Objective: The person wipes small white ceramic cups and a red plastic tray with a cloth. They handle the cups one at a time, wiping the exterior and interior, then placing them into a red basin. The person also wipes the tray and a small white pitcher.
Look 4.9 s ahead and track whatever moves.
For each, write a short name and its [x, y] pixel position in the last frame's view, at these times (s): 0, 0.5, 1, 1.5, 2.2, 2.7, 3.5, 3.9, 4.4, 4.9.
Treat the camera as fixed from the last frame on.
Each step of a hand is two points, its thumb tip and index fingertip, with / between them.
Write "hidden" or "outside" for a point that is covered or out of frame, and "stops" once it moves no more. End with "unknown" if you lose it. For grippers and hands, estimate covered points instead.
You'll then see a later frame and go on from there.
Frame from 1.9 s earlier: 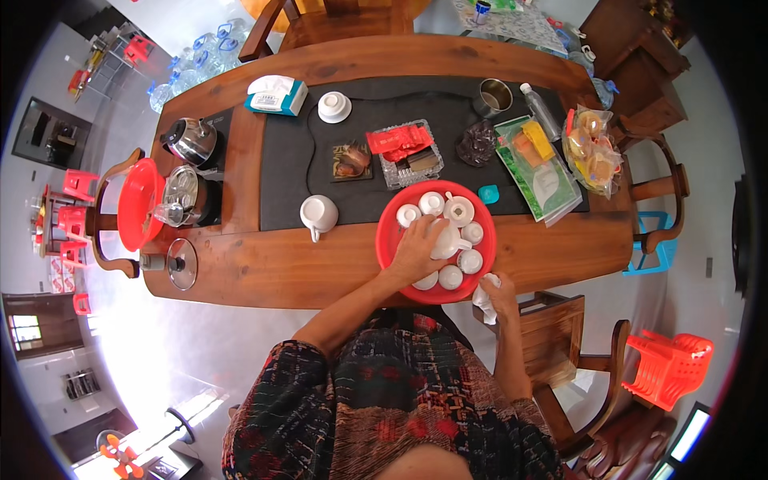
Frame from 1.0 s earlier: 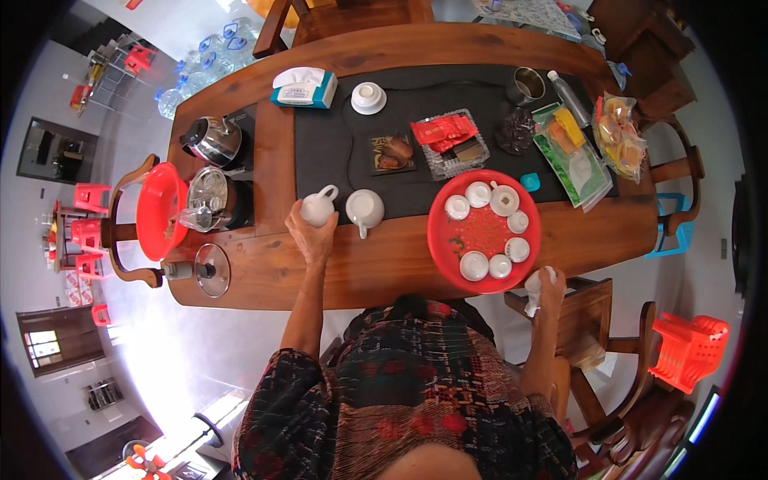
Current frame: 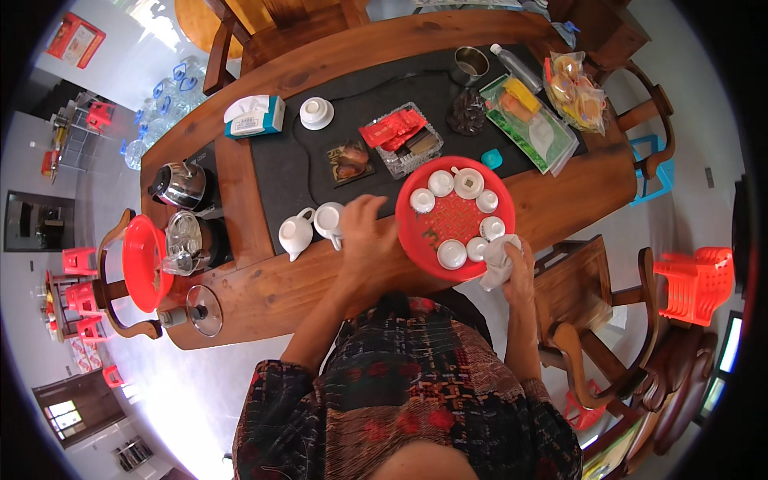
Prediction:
white cloth: [498, 260] [510, 250] [451, 217] [441, 204] [388, 243] [397, 253] [436, 237] [451, 215] [435, 257] [451, 200]
small white cup: [422, 200] [420, 205] [434, 213] [423, 225] hidden hidden hidden [435, 238] [438, 241] [441, 244]
left hand: [394, 223]/[382, 199] [426, 213]/[416, 192] [419, 206]/[443, 211] [395, 204]/[430, 219] [374, 208]/[398, 231] [369, 223]/[389, 227] [437, 247]/[416, 210] [424, 249]/[429, 226] [432, 264]/[424, 245] [446, 261]/[440, 245]
right hand: [509, 243]/[506, 235] [518, 236]/[515, 225] [444, 224]/[444, 205] [436, 199]/[442, 185] [398, 238]/[394, 221] [393, 246]/[401, 222] [435, 222]/[427, 203] [448, 200]/[437, 192] [425, 277]/[425, 237] [443, 200]/[438, 187]

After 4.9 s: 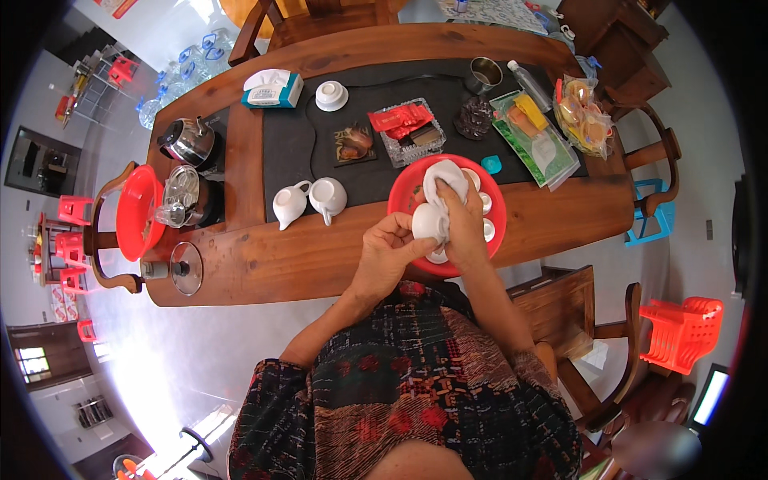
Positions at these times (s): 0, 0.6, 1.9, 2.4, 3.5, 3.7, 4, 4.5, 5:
white cloth: [445, 186] [415, 232] [411, 249] [462, 239] [529, 203] stops
white tea strainer: [466, 182] [466, 182] [466, 182] [466, 182] [464, 180] [461, 181] [458, 182] [465, 178] [375, 186]
small white cup: [428, 223] hidden hidden [363, 222] stops
small white cup: [438, 177] [438, 177] [438, 177] [438, 177] hidden hidden [425, 184] [356, 234] [335, 243]
left hand: [431, 241]/[427, 225] [390, 216]/[407, 208] [393, 244]/[391, 245] [370, 233]/[365, 231] [440, 195]/[447, 168] [437, 193]/[444, 169] [431, 195]/[424, 179] [369, 245]/[346, 223] [352, 250]/[332, 230]
right hand: [437, 183]/[435, 172] [411, 238]/[418, 212] [408, 250]/[405, 235] [462, 237]/[454, 215] [463, 203]/[472, 173] [458, 200]/[461, 174] [459, 199]/[460, 175] [466, 189]/[470, 171] [383, 193]/[376, 174]

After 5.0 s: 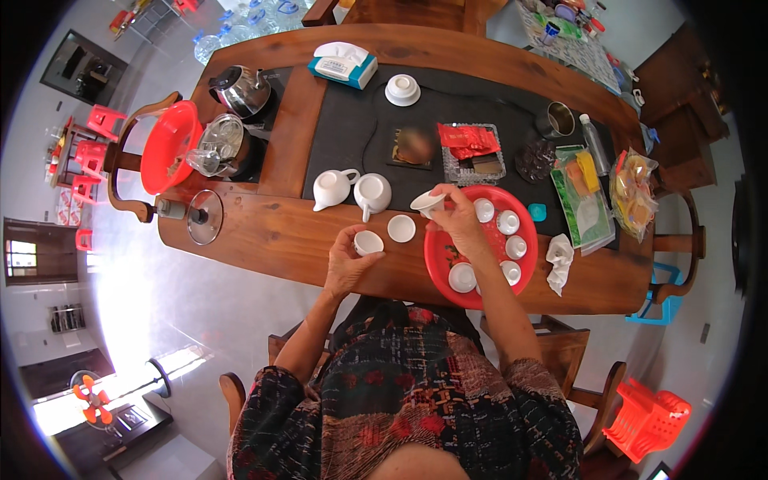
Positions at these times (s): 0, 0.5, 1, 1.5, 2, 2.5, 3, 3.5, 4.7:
white tea strainer: [427, 202] [412, 191] stops
small white cup: [482, 210] [482, 210] [482, 210] [482, 210] [482, 210] [482, 210] [482, 210] [482, 210] [358, 234]
small white cup: [508, 222] [508, 222] [508, 222] [508, 222] [508, 222] [506, 223] [488, 233] [435, 255] [347, 236]
left hand: [381, 254]/[367, 227] [386, 255]/[369, 228] [389, 255]/[376, 227] [385, 258]/[377, 225] [386, 262]/[369, 225] [394, 264]/[364, 231] [379, 257]/[364, 242] [429, 247]/[438, 243] [350, 238]/[357, 220]
right hand: [431, 209]/[430, 188] [419, 207]/[421, 199] [424, 215]/[421, 192] [498, 239]/[512, 218] [507, 243]/[519, 215] [506, 235]/[510, 209] [485, 244]/[495, 218] [443, 272]/[446, 240] [362, 253]/[358, 220]

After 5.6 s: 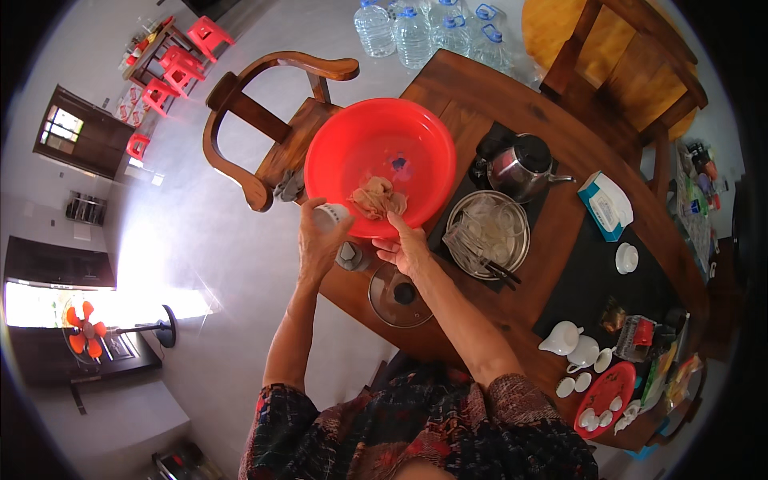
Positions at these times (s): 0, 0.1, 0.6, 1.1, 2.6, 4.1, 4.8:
red plastic basin: [380, 167] [382, 167] [364, 160] [445, 362] [497, 364] stops
brown rag: [377, 198] [377, 196] [367, 199] [473, 414] [506, 389] [490, 382] [490, 382]
small white cup: [330, 216] [314, 214] [250, 240] [267, 404] [467, 315] [507, 330] [507, 330]
small white cup: [326, 218] [311, 216] [245, 244] [270, 422] [467, 322] [490, 333] [490, 333]
small white cup: [606, 419] [606, 419] [606, 419] [606, 419] [606, 419] [602, 402] [598, 404]
small white cup: [587, 416] [587, 416] [587, 416] [587, 416] [587, 416] [587, 410] [567, 383]
left hand: [350, 216]/[326, 201] [334, 212]/[313, 201] [253, 236]/[241, 226] [268, 415]/[238, 376] [464, 316]/[459, 309] [579, 418]/[594, 403] [568, 390]/[569, 369]
right hand: [391, 211]/[388, 219] [389, 211]/[388, 215] [395, 220]/[391, 203] [494, 395]/[484, 360] [523, 399]/[521, 383] [595, 410]/[609, 393] [583, 420]/[598, 392]

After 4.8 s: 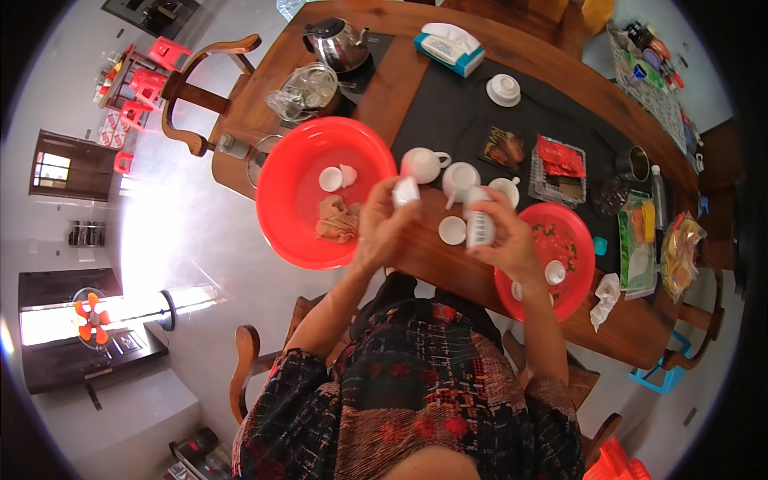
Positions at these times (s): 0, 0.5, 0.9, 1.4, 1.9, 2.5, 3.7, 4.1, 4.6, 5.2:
small white cup: [554, 272] [554, 272] [554, 272] [554, 272] [554, 272] [558, 268] [363, 186] [364, 182] stops
small white cup: [480, 226] [393, 182] [351, 163] stops
small white cup: [543, 301] [543, 301] [543, 301] [543, 301] [538, 296] [546, 271] [353, 194] [356, 188] [340, 187] [340, 187]
small white cup: [406, 193] [324, 203] [325, 189] [311, 186] stops
small white cup: hidden [525, 285] [525, 285] [525, 285] [526, 287] [524, 266] [321, 203] [334, 201] [319, 195] [319, 195]
left hand: [414, 205]/[407, 180] [332, 206]/[318, 195] [332, 200]/[317, 182] [409, 206]/[405, 179] [513, 296]/[530, 277] [524, 284]/[518, 259] [337, 214]/[319, 196] [342, 211]/[329, 190] [326, 198]/[303, 178] [360, 220]/[349, 207]
right hand: [467, 254]/[471, 207] [367, 215]/[366, 200] [347, 187]/[347, 171] [476, 238]/[484, 220] [531, 304]/[551, 285] [542, 278]/[548, 259] [349, 195]/[354, 179] [351, 195]/[359, 177] [383, 203]/[385, 187] [464, 247]/[462, 238]

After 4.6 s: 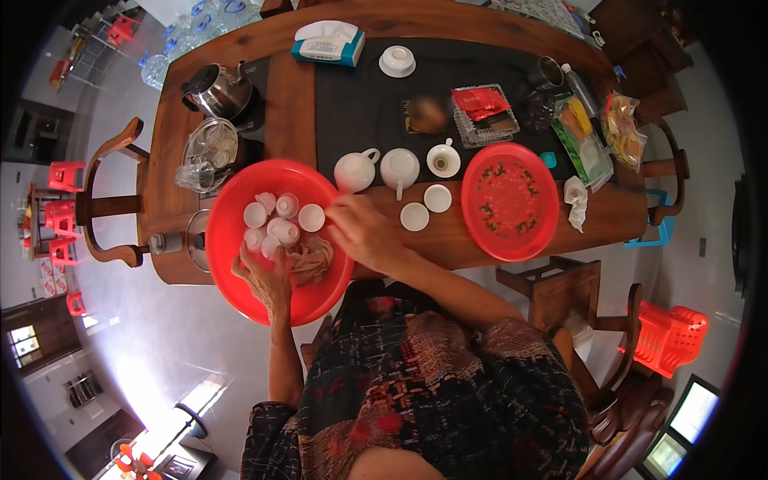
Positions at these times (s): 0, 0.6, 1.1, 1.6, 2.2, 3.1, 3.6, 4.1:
white tea strainer: [443, 161] [443, 161] [443, 161] [443, 161] [438, 159] [274, 246] hidden hidden
small white cup: [438, 198] [432, 196] [328, 220] [317, 218] stops
small white cup: [414, 216] [413, 215] [314, 255] [315, 247] [315, 237] stops
left hand: [280, 246]/[248, 239] [323, 251]/[306, 244] [324, 269]/[315, 253] [318, 283]/[312, 269] [326, 258]/[304, 245] [257, 265]/[251, 262] [273, 259]/[248, 244] [294, 272]/[281, 251]
right hand: [337, 226]/[333, 210] [428, 224]/[423, 218] [335, 257]/[334, 253] [310, 257]/[310, 251] [440, 176]/[437, 142] [283, 280]/[269, 258] [306, 272]/[305, 272] [318, 274]/[311, 270]

